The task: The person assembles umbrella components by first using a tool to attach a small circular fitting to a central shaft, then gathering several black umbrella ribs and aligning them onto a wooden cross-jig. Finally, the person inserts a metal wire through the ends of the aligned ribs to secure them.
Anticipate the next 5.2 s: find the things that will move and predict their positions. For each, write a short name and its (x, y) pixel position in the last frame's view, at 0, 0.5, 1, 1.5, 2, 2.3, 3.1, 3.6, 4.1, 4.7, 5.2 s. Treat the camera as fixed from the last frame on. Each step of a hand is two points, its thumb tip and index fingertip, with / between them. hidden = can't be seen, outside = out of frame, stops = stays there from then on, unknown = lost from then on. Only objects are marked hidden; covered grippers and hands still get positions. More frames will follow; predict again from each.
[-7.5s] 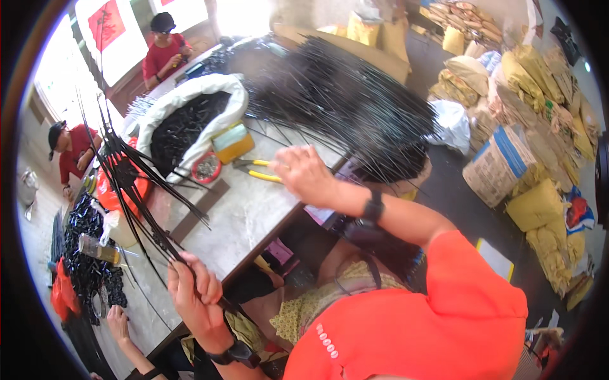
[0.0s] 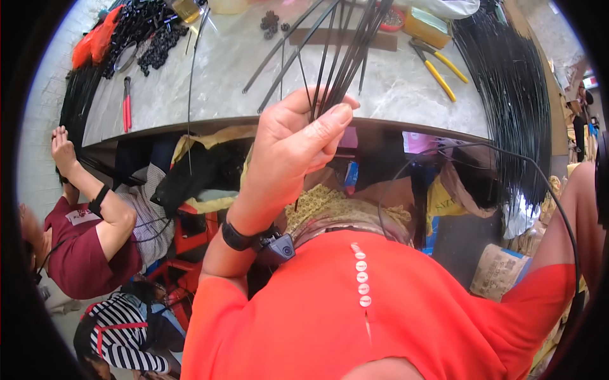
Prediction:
bundle of black umbrella ribs: (341, 66) (354, 64) (368, 44) (406, 44) (434, 35) (415, 30) (400, 42) (396, 38) (472, 85) (412, 35) (402, 30)
left hand: (342, 106)/(355, 103) (348, 107)/(362, 108) (344, 101)/(363, 106) (356, 100)/(379, 113) (247, 83)/(245, 74) (371, 107)/(354, 67) (356, 101)/(366, 100) (347, 94)/(354, 97) (263, 60)/(276, 63) (366, 110)/(373, 117) (366, 107)/(376, 112)

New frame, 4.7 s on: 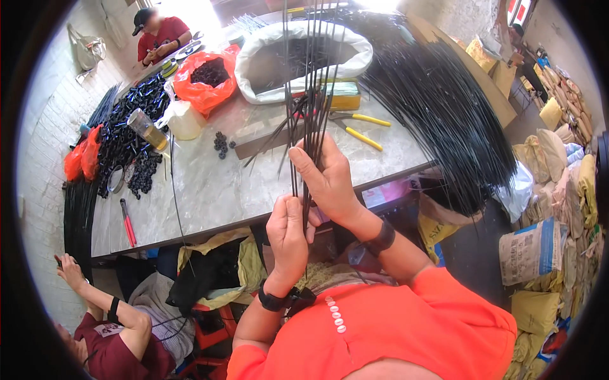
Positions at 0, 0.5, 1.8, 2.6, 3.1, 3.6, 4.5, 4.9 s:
bundle of black umbrella ribs: (310, 128) (298, 131) (286, 149) (248, 154) (294, 138) (297, 136) (285, 146) (283, 158)
left hand: (299, 200)/(308, 201) (295, 198)/(305, 198) (277, 203)/(290, 212) (251, 194)/(262, 191) (274, 196)/(282, 195) (276, 200)/(287, 205) (296, 214)/(306, 208) (303, 215)/(311, 211)
right hand: (296, 150)/(299, 153) (297, 145)/(285, 144) (289, 144)/(290, 154) (339, 113)/(353, 125) (286, 137)/(290, 150) (288, 139)/(292, 153) (270, 158)/(264, 164) (284, 149)/(256, 160)

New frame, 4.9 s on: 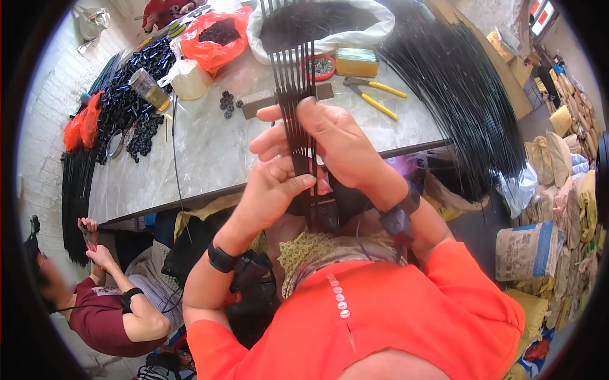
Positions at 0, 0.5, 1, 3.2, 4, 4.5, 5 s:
bundle of black umbrella ribs: (298, 114) (307, 131) (298, 136) (303, 151) (299, 154) (299, 141) (300, 153)
left hand: (314, 180)/(323, 176) (319, 185)/(325, 182) (317, 195)/(321, 191) (301, 125)/(304, 112) (302, 129)/(310, 122) (287, 160)/(295, 152) (281, 176)/(285, 166)
right hand: (303, 101)/(268, 114) (303, 56)/(281, 74) (319, 102)/(310, 83) (296, 183)/(300, 169) (295, 183)/(300, 166) (302, 122)/(306, 122) (283, 118)/(287, 110)

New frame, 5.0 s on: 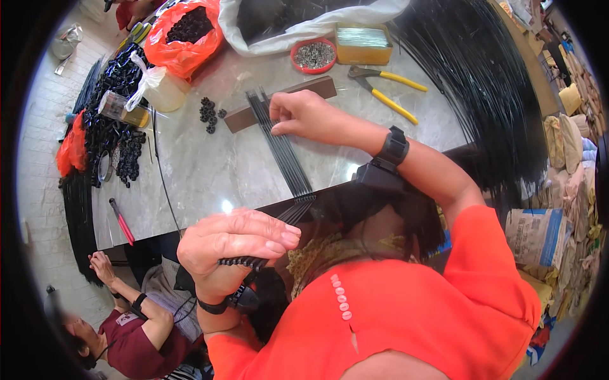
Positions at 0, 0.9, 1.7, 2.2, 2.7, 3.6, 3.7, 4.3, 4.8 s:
bundle of black umbrella ribs: (299, 190) (293, 182) (281, 195) (288, 201) (289, 201) (289, 204) (290, 204) (291, 207) (293, 211)
thin metal wire: hidden hidden hidden (309, 168) (310, 170) (315, 170) (312, 167) (298, 174) (291, 181)
left hand: (277, 257)/(279, 247) (288, 234)/(289, 223) (282, 181)/(291, 162) (283, 181)/(291, 159) (281, 179)/(291, 157) (287, 181)/(294, 155) (290, 182)/(296, 153) (293, 183)/(301, 159) (298, 188)/(304, 168)
right hand: (275, 129)/(279, 117) (326, 49)/(333, 47) (333, 69)/(333, 66) (340, 173)/(337, 165) (339, 175)/(336, 167) (343, 175)/(334, 169) (340, 176)/(327, 165) (316, 183)/(288, 163) (314, 192)/(294, 172)

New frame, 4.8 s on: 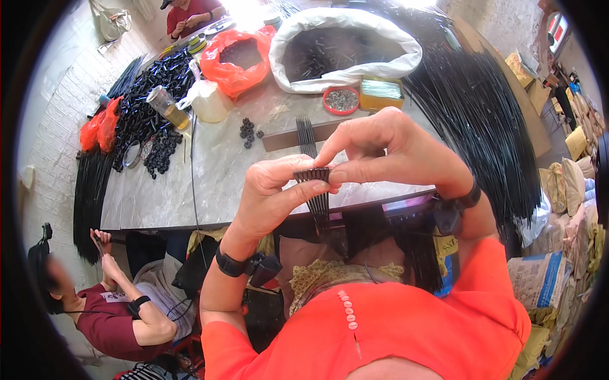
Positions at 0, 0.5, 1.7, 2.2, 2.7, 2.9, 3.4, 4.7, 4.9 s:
bundle of black umbrella ribs: (318, 201) (317, 201) (318, 194) (315, 180) (316, 182) (316, 183) (312, 184) hidden hidden
thin metal wire: (325, 170) (319, 170) (312, 174) (323, 201) (314, 261) (301, 259) (284, 254) hidden hidden
left hand: (325, 184)/(331, 171) (325, 188)/(332, 176) (325, 194)/(328, 175) (330, 219)/(343, 194) (327, 223)/(332, 216) (328, 224)/(330, 219) (323, 223)/(325, 217) unknown
right hand: (340, 177)/(328, 166) (334, 179)/(320, 164) (312, 207)/(309, 161) (304, 171)/(308, 155) (299, 172)/(306, 158) (300, 172)/(307, 158) (348, 99)/(352, 93) (386, 87)/(388, 85) (388, 87)/(389, 85)

